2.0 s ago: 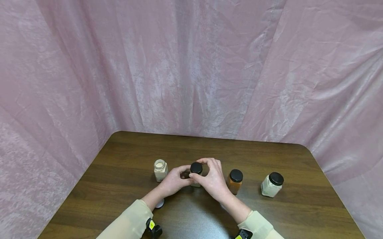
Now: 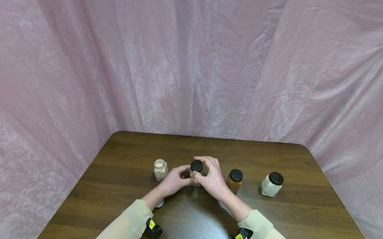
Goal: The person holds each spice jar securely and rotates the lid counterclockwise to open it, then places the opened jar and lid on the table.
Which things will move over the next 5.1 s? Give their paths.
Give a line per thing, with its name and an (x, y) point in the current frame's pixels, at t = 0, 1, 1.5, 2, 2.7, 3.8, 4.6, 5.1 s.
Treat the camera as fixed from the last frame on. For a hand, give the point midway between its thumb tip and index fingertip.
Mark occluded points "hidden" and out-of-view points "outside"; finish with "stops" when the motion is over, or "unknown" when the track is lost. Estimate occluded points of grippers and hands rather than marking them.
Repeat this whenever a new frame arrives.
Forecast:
black lid of the beige spice jar: (196, 166) (196, 165) (195, 167) (198, 173) (202, 186) (197, 205) (191, 205) (192, 205)
right hand: (193, 164) (191, 164) (192, 164) (194, 172) (196, 186) (194, 203) (190, 204) (191, 204)

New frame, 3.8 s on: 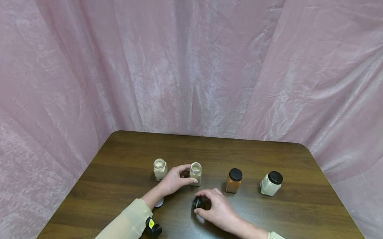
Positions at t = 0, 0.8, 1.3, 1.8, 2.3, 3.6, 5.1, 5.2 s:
left hand: (194, 174) (194, 174) (194, 174) (195, 173) (195, 172) (197, 170) (230, 177) (231, 177)
right hand: (193, 202) (189, 203) (190, 203) (191, 204) (192, 203) (229, 180) (234, 171) (233, 172)

